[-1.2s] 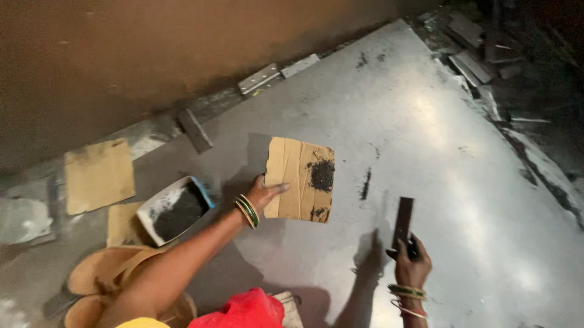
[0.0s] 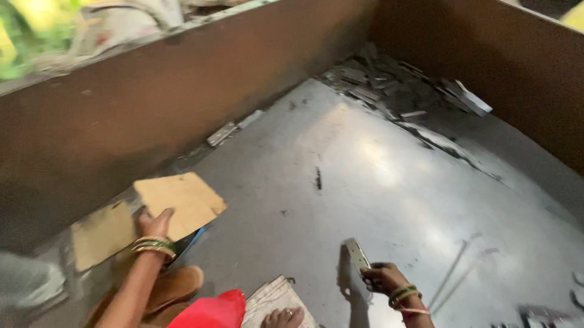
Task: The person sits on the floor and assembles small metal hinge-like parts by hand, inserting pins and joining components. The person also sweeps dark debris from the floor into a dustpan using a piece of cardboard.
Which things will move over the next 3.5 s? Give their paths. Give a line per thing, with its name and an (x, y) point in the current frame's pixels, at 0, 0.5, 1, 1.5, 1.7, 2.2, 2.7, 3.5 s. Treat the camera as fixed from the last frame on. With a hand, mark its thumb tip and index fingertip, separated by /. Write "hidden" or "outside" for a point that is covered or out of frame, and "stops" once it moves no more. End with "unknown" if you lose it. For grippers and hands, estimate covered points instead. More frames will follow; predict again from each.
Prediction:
brown cardboard piece: (180, 204) (219, 197) (200, 201) (218, 191) (229, 194) hidden hidden (236, 179)
long metal hinge: (359, 260) (429, 240) (418, 238) (453, 245) (448, 259) outside stops
left hand: (172, 207)/(160, 199) (209, 203)/(197, 197) (193, 211)/(178, 205) (203, 199)/(193, 192) (221, 193)/(211, 186) (255, 181)/(246, 176) (309, 176)/(303, 176) (362, 200)/(344, 175)
right hand: (364, 270)/(362, 271) (402, 238)/(409, 234) (401, 245)/(411, 229) (418, 249)/(428, 238) (427, 262)/(438, 253) (488, 326)/outside (421, 261)/(462, 255) (501, 236)/(456, 216)

